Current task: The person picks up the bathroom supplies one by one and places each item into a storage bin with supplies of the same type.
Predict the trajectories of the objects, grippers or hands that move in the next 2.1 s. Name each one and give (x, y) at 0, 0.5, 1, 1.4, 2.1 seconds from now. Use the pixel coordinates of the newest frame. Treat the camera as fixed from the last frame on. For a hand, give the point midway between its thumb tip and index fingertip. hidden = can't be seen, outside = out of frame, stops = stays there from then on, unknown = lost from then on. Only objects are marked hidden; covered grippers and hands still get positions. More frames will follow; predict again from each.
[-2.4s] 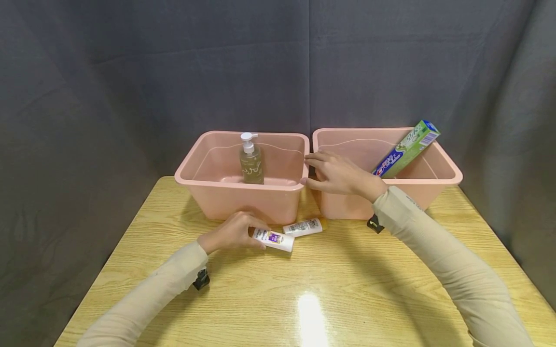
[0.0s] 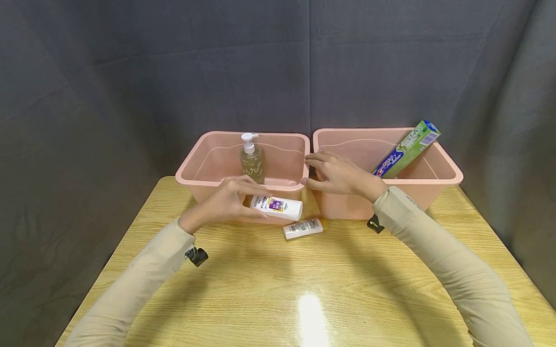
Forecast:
small white bottle with purple label: (276, 206) (274, 189) (272, 177) (271, 166) (268, 157)
left hand: (270, 206) (267, 190) (267, 179) (266, 170) (265, 162)

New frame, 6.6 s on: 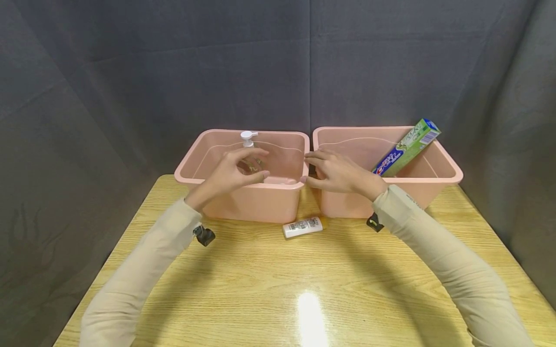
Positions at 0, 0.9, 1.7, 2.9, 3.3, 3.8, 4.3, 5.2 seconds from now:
left hand: (270, 166) (271, 176) (275, 192) (281, 211) (284, 218) (287, 224) (289, 226) (291, 230)

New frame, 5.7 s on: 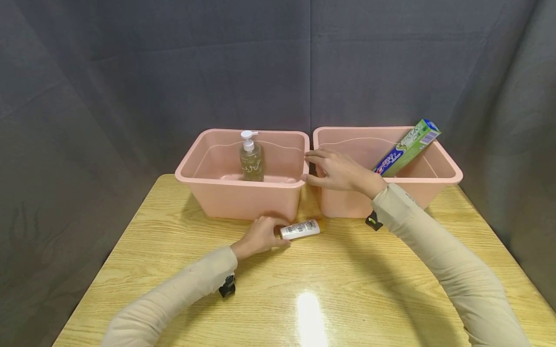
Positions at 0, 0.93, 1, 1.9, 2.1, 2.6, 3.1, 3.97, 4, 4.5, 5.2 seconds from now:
small white bottle with gold cap: (301, 229) (301, 228) (300, 228) (295, 225) (294, 223) (295, 217) (293, 213) (287, 198) (287, 197) (280, 183) (274, 170)
left hand: (292, 231) (289, 226) (288, 226) (283, 222) (282, 220) (280, 214) (278, 209) (270, 197) (269, 196) (262, 184) (258, 172)

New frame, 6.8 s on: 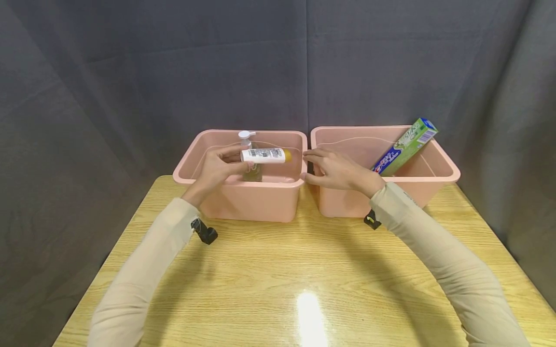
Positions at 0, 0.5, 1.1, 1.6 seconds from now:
small white bottle with gold cap: (266, 155) (265, 155) (256, 167) (289, 181)

